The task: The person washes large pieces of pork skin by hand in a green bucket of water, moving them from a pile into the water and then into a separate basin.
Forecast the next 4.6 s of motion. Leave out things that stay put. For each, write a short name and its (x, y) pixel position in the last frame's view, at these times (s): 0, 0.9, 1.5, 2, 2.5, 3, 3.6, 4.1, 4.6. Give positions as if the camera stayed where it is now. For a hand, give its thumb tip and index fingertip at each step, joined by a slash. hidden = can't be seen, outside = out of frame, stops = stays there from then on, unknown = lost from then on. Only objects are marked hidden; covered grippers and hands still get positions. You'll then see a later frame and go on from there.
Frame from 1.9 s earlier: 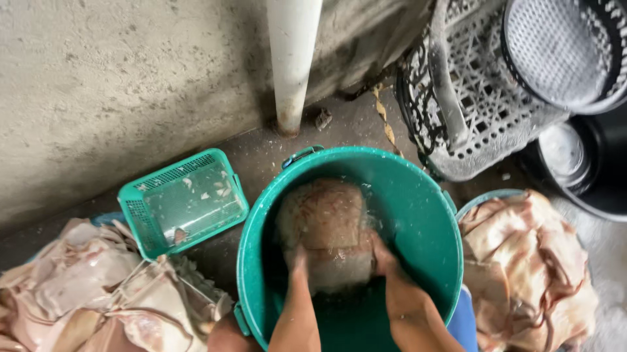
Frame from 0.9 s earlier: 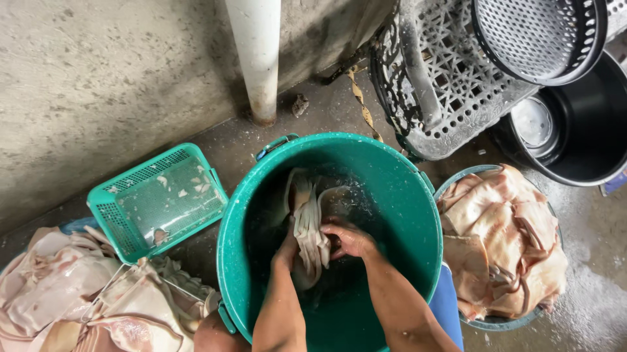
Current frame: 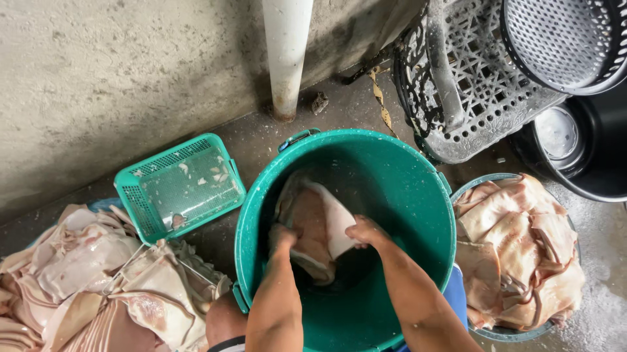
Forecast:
stack of pork skin sheets: (315, 227) (331, 233) (321, 251) (325, 232) (313, 232) (320, 227) (323, 213) (316, 230) (301, 230)
left hand: (302, 230)/(282, 227) (301, 242)/(301, 238) (292, 234)/(277, 231) (311, 219)/(311, 222) (310, 260)/(306, 258) (289, 222)/(285, 233) (318, 210)/(314, 201) (307, 224)/(302, 208) (295, 235)/(294, 239)
right hand: (346, 232)/(349, 229) (310, 235)/(314, 220) (333, 234)/(334, 231) (320, 192)/(313, 193) (319, 238)/(306, 247) (333, 224)/(330, 220) (364, 197)/(351, 200) (339, 228)/(346, 232) (326, 226)/(321, 232)

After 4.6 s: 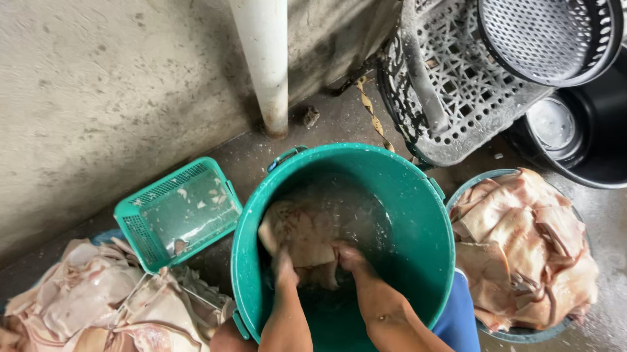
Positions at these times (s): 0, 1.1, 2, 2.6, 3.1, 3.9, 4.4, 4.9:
stack of pork skin sheets: (302, 240) (312, 231) (330, 227) (317, 234) (310, 246) (301, 226) (339, 241) (336, 262)
left hand: (296, 245)/(296, 250) (298, 231)/(293, 233) (289, 235)/(287, 235) (287, 238)/(284, 248) (285, 237)/(284, 246) (274, 229)/(268, 238) (341, 250)/(312, 239) (333, 251)/(317, 252)
right hand: (326, 235)/(322, 241) (348, 228)/(350, 226) (395, 217)/(391, 216) (322, 217)/(333, 195) (327, 255)/(332, 242) (337, 262)/(343, 257) (354, 212)/(349, 210) (338, 230)/(332, 241)

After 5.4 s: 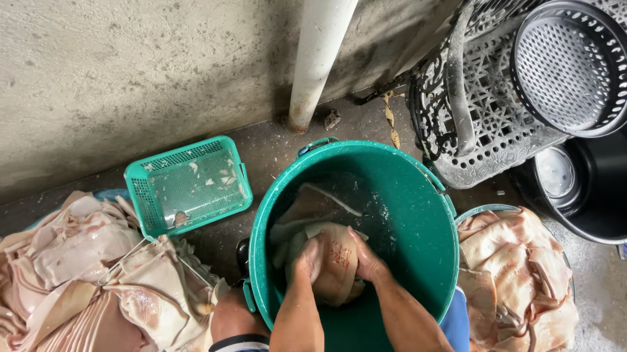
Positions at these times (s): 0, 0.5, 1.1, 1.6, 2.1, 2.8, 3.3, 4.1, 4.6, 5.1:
stack of pork skin sheets: (331, 260) (334, 258) (325, 256) (303, 246) (297, 260) (327, 242) (333, 236) (330, 251) (324, 260) (324, 258)
left hand: (326, 239)/(318, 242) (323, 242)/(320, 245) (315, 238)/(318, 235) (299, 237)/(296, 229) (307, 237)/(305, 233) (311, 248)/(305, 248) (317, 244)/(313, 250) (300, 245)/(290, 248) (303, 252)/(293, 255) (304, 249)/(294, 250)
right hand: (350, 225)/(330, 240) (353, 267)/(341, 260) (333, 272)/(327, 265) (311, 260)/(298, 260) (310, 233)/(284, 246) (358, 222)/(362, 214) (360, 202)/(358, 193) (343, 221)/(336, 203) (347, 244)/(349, 235) (343, 221)/(343, 217)

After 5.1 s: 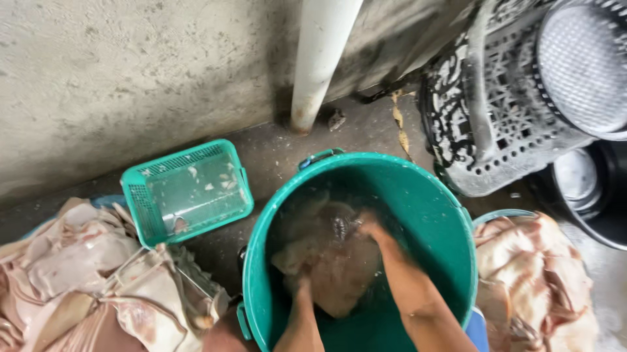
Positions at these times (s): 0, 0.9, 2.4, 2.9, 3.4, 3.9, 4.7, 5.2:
stack of pork skin sheets: (331, 262) (328, 253) (383, 330) (383, 334) (391, 332) (389, 311) outside outside
left hand: (311, 252)/(301, 252) (314, 254)/(304, 250) (334, 280)/(322, 263) (331, 282)/(321, 267) (336, 284)/(328, 269) (334, 272)/(318, 256) (579, 245)/(554, 221) outside
right hand: (352, 224)/(352, 219) (353, 220)/(358, 208) (387, 293)/(394, 269) (383, 287)/(393, 263) (386, 289)/(393, 265) (392, 281)/(398, 259) (569, 328)/(580, 300) outside

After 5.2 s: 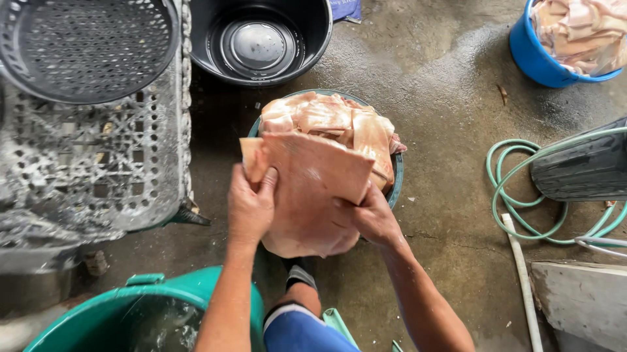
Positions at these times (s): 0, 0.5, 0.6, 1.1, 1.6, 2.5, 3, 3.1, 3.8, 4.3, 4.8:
stack of pork skin sheets: (309, 194) (321, 179) (323, 173) (319, 176) (303, 184) (303, 202) stops
left hand: (275, 167)/(259, 163) (317, 179)/(293, 153) (321, 191)/(309, 160) (321, 195)/(310, 164) (279, 190)/(277, 165) outside outside outside outside/(165, 349) outside/(186, 332) outside
right hand: (334, 202)/(335, 178) (333, 180)/(353, 160) (327, 184)/(341, 164) (325, 187)/(336, 167) (283, 187)/(290, 156) (195, 336)/(173, 307) (208, 314)/(204, 290) (203, 322)/(200, 299) outside outside outside

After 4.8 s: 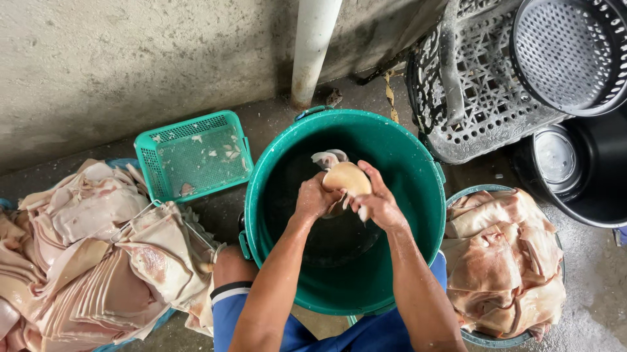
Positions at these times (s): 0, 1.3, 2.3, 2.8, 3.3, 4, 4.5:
small pale pork skin piece: (329, 171) (299, 170) (307, 180) (324, 190) (345, 199) (320, 204) (295, 207)
small pinkish pork skin piece: (349, 184) (347, 198) (331, 203) (340, 222) (363, 203) (346, 197) (374, 188)
left hand: (343, 192)/(334, 179) (319, 186)/(297, 175) (321, 184)/(315, 171) (332, 200)/(328, 173) (346, 207)/(311, 172) (340, 220)/(331, 211) (332, 222)/(314, 201)
right hand: (362, 195)/(360, 165) (349, 200)/(356, 189) (328, 232)/(345, 203) (353, 231)/(354, 233) (355, 225)/(358, 223) (355, 218)/(357, 210) (395, 192)/(396, 185)

